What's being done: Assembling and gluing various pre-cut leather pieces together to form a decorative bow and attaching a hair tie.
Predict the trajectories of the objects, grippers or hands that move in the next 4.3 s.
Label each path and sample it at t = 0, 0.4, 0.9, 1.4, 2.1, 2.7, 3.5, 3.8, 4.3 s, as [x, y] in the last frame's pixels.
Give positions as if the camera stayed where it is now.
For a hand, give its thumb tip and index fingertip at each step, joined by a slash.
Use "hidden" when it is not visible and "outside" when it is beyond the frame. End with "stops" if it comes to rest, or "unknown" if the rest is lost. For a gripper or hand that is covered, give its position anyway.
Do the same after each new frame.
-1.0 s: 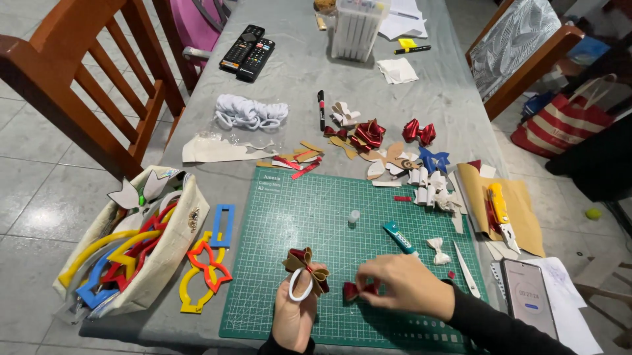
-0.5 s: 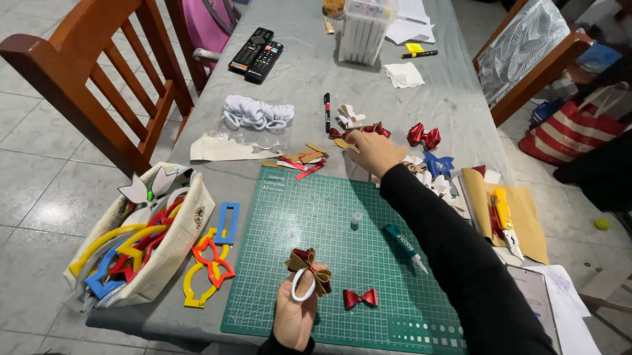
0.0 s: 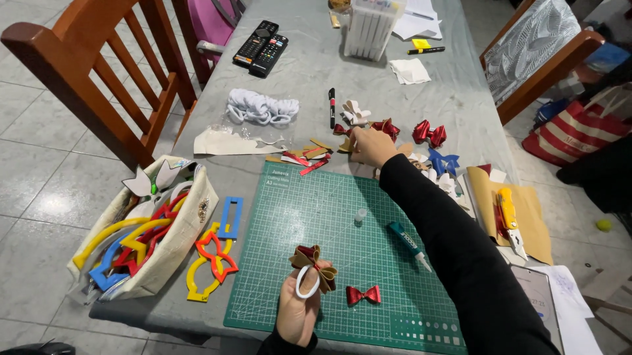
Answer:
flat red bow cutout with tan back: [347, 147] [350, 194] [356, 271] [360, 269] [360, 269] [363, 271] [362, 264] stops
flat bright red bow cutout: hidden hidden hidden [356, 256] [356, 244] [352, 234] stops
small dark red bow: [343, 130] [343, 130] [343, 130] [343, 130] [343, 130] [343, 130] [343, 130] [345, 131] [361, 163]
right hand: [355, 156]/[355, 144] [369, 211]/[373, 207] [369, 270]/[374, 267] [361, 257]/[367, 253] [373, 271]/[369, 254] [374, 271]/[376, 265] [378, 193]/[370, 186] [354, 141]/[353, 131] [374, 177]/[373, 166]

